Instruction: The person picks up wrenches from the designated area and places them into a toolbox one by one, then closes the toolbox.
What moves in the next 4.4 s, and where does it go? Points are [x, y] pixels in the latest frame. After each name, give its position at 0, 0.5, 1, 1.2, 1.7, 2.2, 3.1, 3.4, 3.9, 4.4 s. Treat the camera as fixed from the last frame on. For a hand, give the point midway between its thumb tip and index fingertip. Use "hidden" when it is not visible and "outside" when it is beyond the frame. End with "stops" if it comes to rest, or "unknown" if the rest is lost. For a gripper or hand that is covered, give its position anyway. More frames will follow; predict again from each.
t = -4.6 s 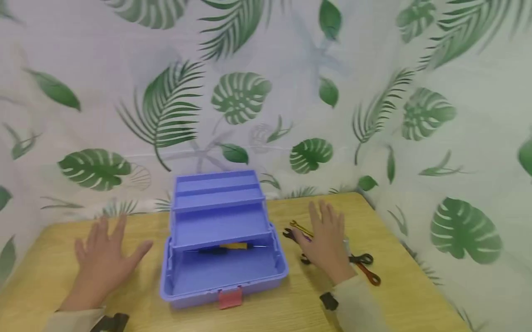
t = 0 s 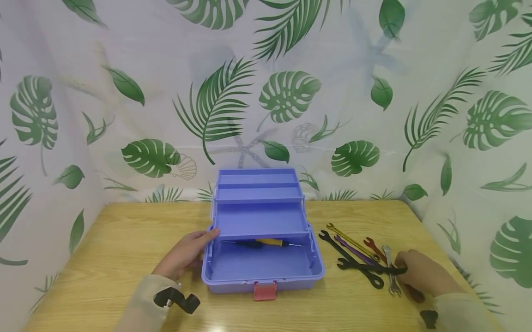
black wrench: [375, 268] [374, 267] [369, 261] [366, 259] [357, 250] [356, 227] [352, 223] [350, 222] [344, 222] [328, 224]
right hand: [394, 264] [394, 266] [386, 263] [382, 262] [371, 250] [367, 231] [365, 228] [365, 228] [362, 227] [348, 227]

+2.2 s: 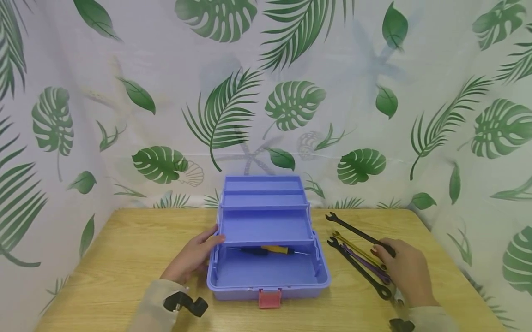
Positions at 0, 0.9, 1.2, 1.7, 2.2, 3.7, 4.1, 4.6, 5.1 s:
black wrench: [362, 234] [358, 231] [356, 229] [350, 229] [334, 231] [273, 228] [269, 235] stops
right hand: [374, 239] [372, 236] [371, 236] [368, 235] [354, 234] [297, 223] [292, 227] stops

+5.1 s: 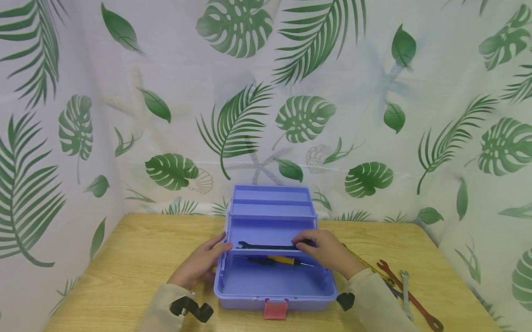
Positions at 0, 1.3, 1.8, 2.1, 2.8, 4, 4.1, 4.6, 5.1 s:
purple wrench: [371, 274] [371, 274] [371, 274] [371, 274] [371, 274] [372, 276] [372, 274] [366, 260] [359, 248]
right hand: [301, 238] [363, 243] [364, 245] [367, 247] [385, 266] [389, 283] [389, 280] [379, 263] [370, 249]

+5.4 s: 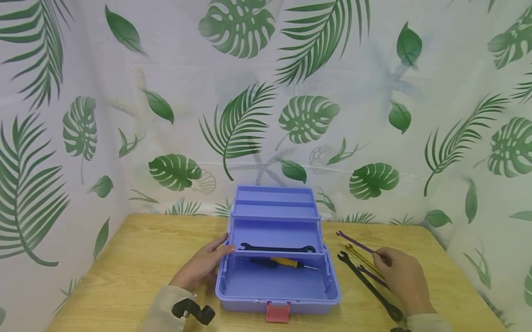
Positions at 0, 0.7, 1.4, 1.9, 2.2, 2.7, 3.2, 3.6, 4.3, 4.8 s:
purple wrench: [362, 246] [361, 242] [358, 240] [357, 238] [353, 236] [336, 239] [314, 238] [297, 238] [283, 240] [278, 242]
right hand: [373, 248] [372, 245] [371, 244] [369, 243] [367, 241] [354, 242] [333, 238] [319, 235] [304, 234] [301, 237]

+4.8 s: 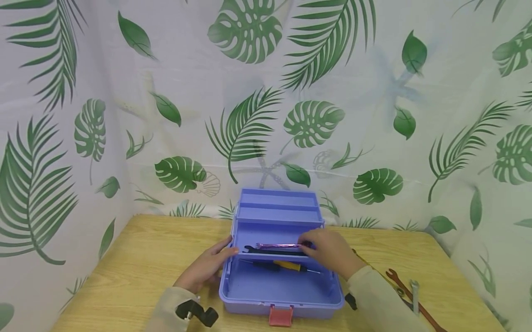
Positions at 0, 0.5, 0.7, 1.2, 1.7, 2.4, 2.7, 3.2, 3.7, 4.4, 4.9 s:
black wrench: [372, 289] [372, 289] [372, 289] [372, 289] [372, 289] [372, 289] [372, 289] [372, 289] [371, 289] [367, 275] [362, 271]
right hand: [304, 240] [304, 242] [306, 240] [321, 238] [368, 242] [378, 276] [379, 282] [379, 283] [384, 297] [378, 280] [375, 278]

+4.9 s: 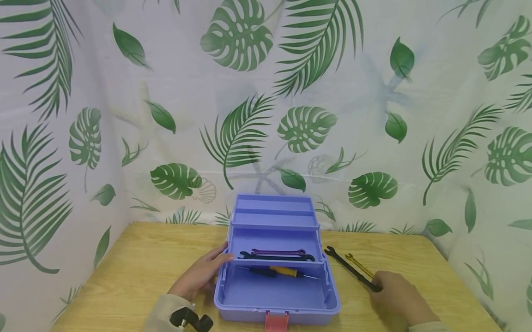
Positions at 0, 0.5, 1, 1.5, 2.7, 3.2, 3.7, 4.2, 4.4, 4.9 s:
black wrench: [358, 275] [356, 275] [354, 274] [353, 262] [347, 240] [338, 242] [319, 244] [297, 243] [289, 242] [279, 244]
right hand: [371, 282] [370, 283] [369, 283] [367, 268] [365, 248] [359, 248] [343, 249] [322, 240] [314, 238] [303, 239]

